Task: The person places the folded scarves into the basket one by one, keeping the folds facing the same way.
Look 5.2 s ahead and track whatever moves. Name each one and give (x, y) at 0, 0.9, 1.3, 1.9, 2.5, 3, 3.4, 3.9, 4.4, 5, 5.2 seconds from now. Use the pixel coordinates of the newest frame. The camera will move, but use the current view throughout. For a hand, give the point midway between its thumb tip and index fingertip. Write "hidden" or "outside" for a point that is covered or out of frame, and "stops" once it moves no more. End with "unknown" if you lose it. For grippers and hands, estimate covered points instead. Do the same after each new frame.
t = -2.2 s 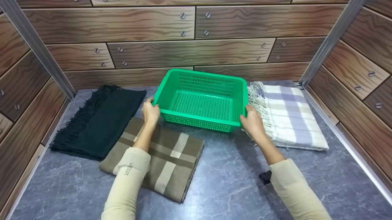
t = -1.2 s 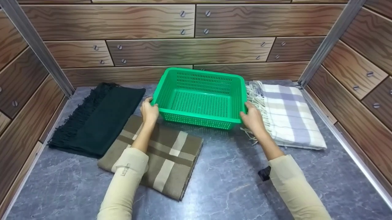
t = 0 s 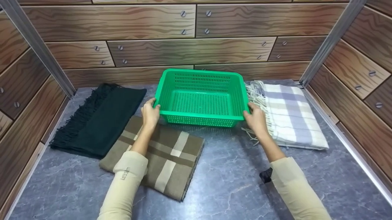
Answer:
left hand: (164, 104) (164, 106) (164, 107) (166, 111) (165, 112) (165, 113) (165, 114) stops

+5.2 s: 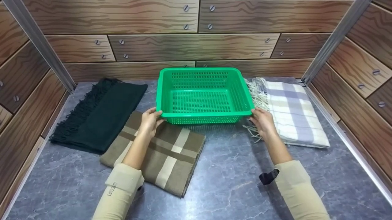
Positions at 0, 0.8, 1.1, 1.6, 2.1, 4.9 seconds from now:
left hand: (167, 112) (166, 112) (166, 112) (162, 115) (153, 124) unknown
right hand: (257, 112) (258, 111) (256, 112) (251, 122) (229, 135) (204, 146)

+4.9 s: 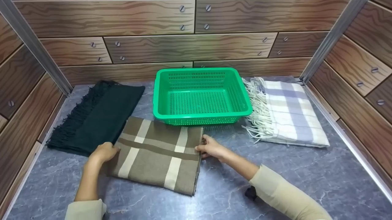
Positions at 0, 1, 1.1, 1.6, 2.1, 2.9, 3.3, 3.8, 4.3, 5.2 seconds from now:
brown plaid folded scarf: (157, 154) (157, 154) (157, 154) (157, 154) (157, 154) (157, 152) (154, 151) (151, 152) (149, 152) (148, 153)
right hand: (202, 147) (200, 158) (201, 158) (201, 158) (201, 158) (201, 156) (200, 155) (197, 155) stops

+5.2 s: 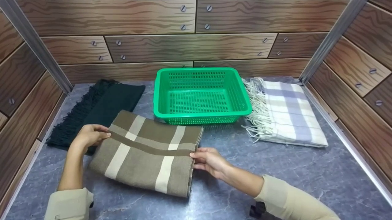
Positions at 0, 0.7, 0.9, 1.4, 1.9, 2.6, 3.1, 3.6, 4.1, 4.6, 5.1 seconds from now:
brown plaid folded scarf: (148, 152) (146, 151) (146, 151) (145, 150) (144, 149) (146, 147) (146, 147) (149, 144) (153, 140) (157, 136) (160, 134)
left hand: (119, 135) (117, 132) (117, 132) (115, 130) (113, 129) (114, 127) (114, 126) (115, 125) (118, 123) (122, 122) (125, 121)
right hand: (196, 155) (196, 156) (196, 156) (196, 154) (196, 154) (199, 149) (201, 148) (203, 146) (207, 140) (212, 136) (214, 132)

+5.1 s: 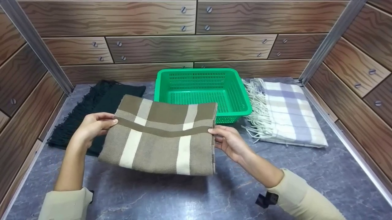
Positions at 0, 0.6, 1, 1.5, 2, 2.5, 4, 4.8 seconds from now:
brown plaid folded scarf: (160, 134) (164, 131) (168, 129) (173, 127) (177, 125) (182, 122) (192, 115) (196, 113)
left hand: (126, 121) (130, 121) (133, 119) (136, 118) (140, 117) (144, 114) (156, 108) (159, 106)
right hand: (214, 132) (218, 129) (221, 126) (225, 122) (227, 120) (230, 118) (240, 111) (242, 108)

